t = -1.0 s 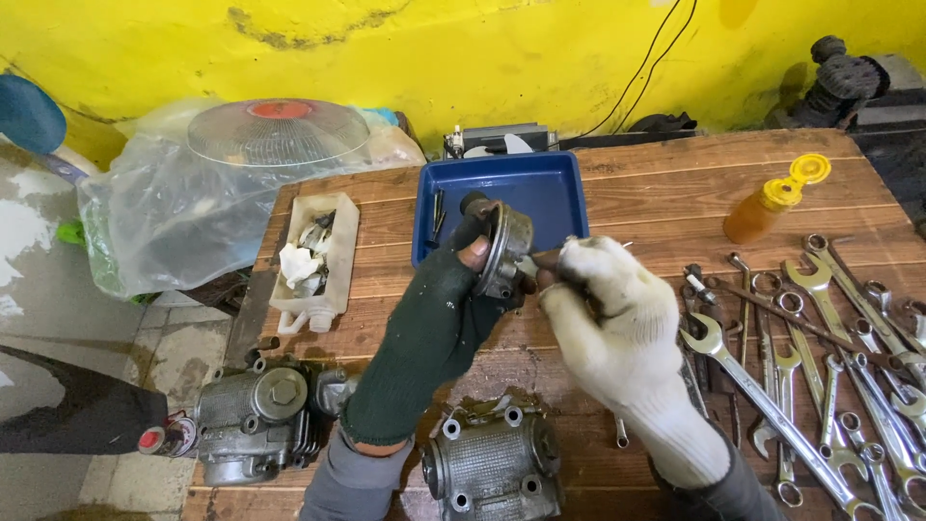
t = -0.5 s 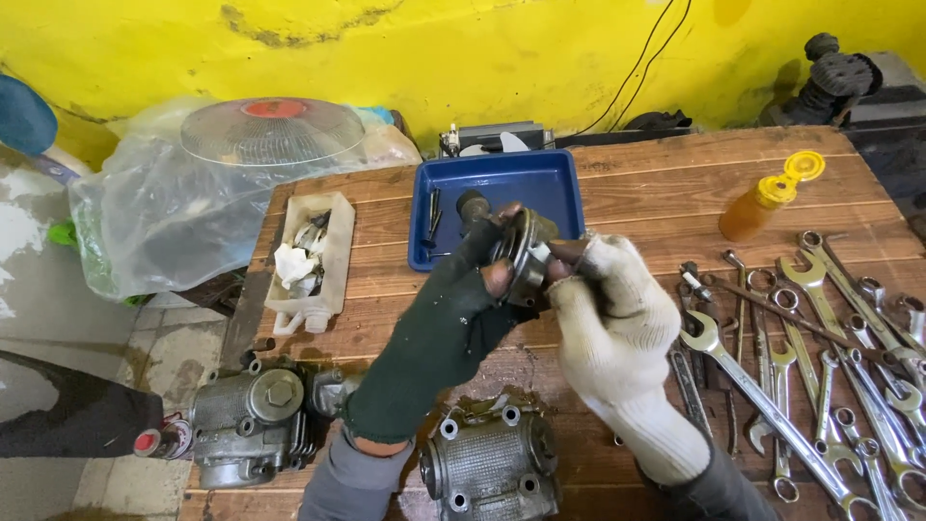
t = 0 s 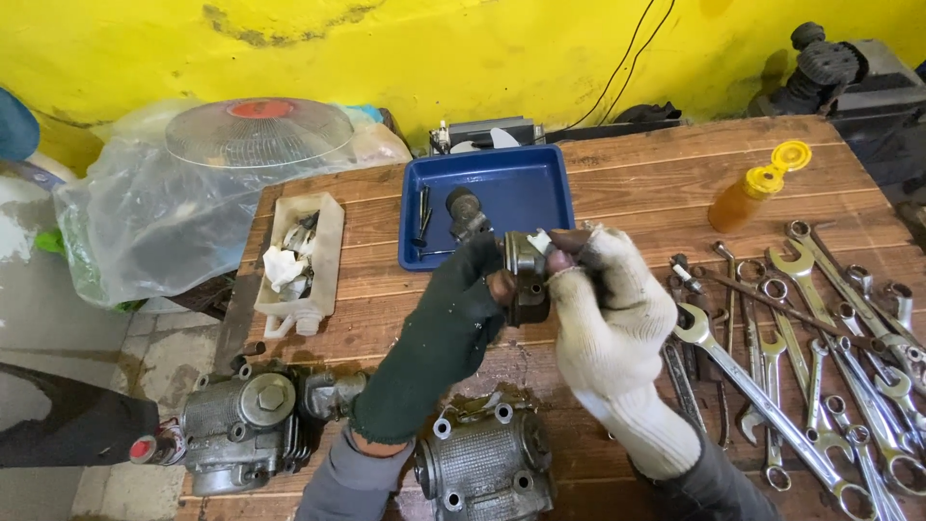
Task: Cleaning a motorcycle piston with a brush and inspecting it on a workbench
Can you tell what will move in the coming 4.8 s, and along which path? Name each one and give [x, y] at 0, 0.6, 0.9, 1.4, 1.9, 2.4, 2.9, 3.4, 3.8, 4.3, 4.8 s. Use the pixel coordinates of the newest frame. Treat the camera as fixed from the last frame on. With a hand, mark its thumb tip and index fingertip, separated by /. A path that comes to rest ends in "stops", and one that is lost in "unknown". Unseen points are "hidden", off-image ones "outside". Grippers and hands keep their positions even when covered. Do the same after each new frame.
round grey metal engine part: [524, 278] [484, 268] [486, 273] [482, 266] [472, 257] [492, 270] [482, 269] [484, 271] stops
small metal scraper blade: [540, 242] [514, 273] [514, 287] [509, 291] [493, 296] [515, 283] [517, 271] [515, 278] [515, 283] [505, 286] [519, 276]
left hand: [516, 272]/[535, 237] [464, 241]/[472, 227] [472, 242]/[479, 235] [471, 238]/[479, 216] [448, 228]/[466, 212] [477, 239]/[482, 222] [463, 232]/[469, 238] [462, 235]/[471, 219] [463, 235]/[471, 242] [473, 236]/[492, 233] [470, 236]/[484, 230]
right hand: [560, 256]/[556, 241] [543, 291]/[535, 275] [527, 295]/[526, 285] [522, 299]/[521, 281] [507, 307]/[505, 291] [527, 289]/[527, 275] [537, 290]/[536, 275] [535, 291]/[533, 281] [534, 296]/[531, 281] [523, 297]/[522, 282] [534, 292]/[530, 272]

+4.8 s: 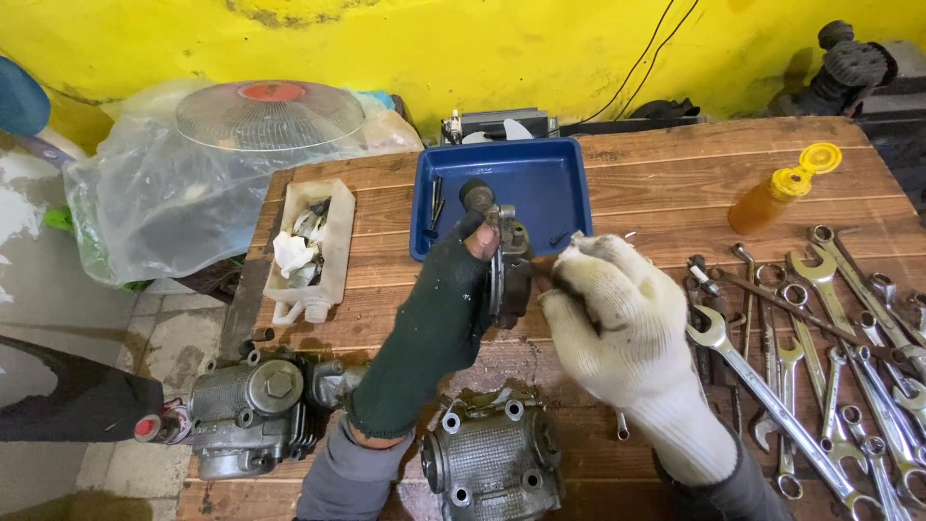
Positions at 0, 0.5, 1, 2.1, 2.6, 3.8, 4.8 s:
small metal scraper blade: [543, 272] [526, 286] [513, 292] [545, 272] [548, 271] [531, 282] [545, 272]
left hand: [493, 229]/[506, 222] [488, 223]/[510, 240] [468, 219]/[507, 233] [500, 234]/[519, 246] [503, 233]/[523, 247] [493, 227]/[524, 257] [502, 230]/[529, 240]
right hand: [557, 289]/[554, 268] [542, 300]/[542, 281] [533, 301]/[529, 288] [580, 270]/[559, 274] [583, 270]/[564, 272] [571, 285]/[552, 272] [579, 276]/[563, 261]

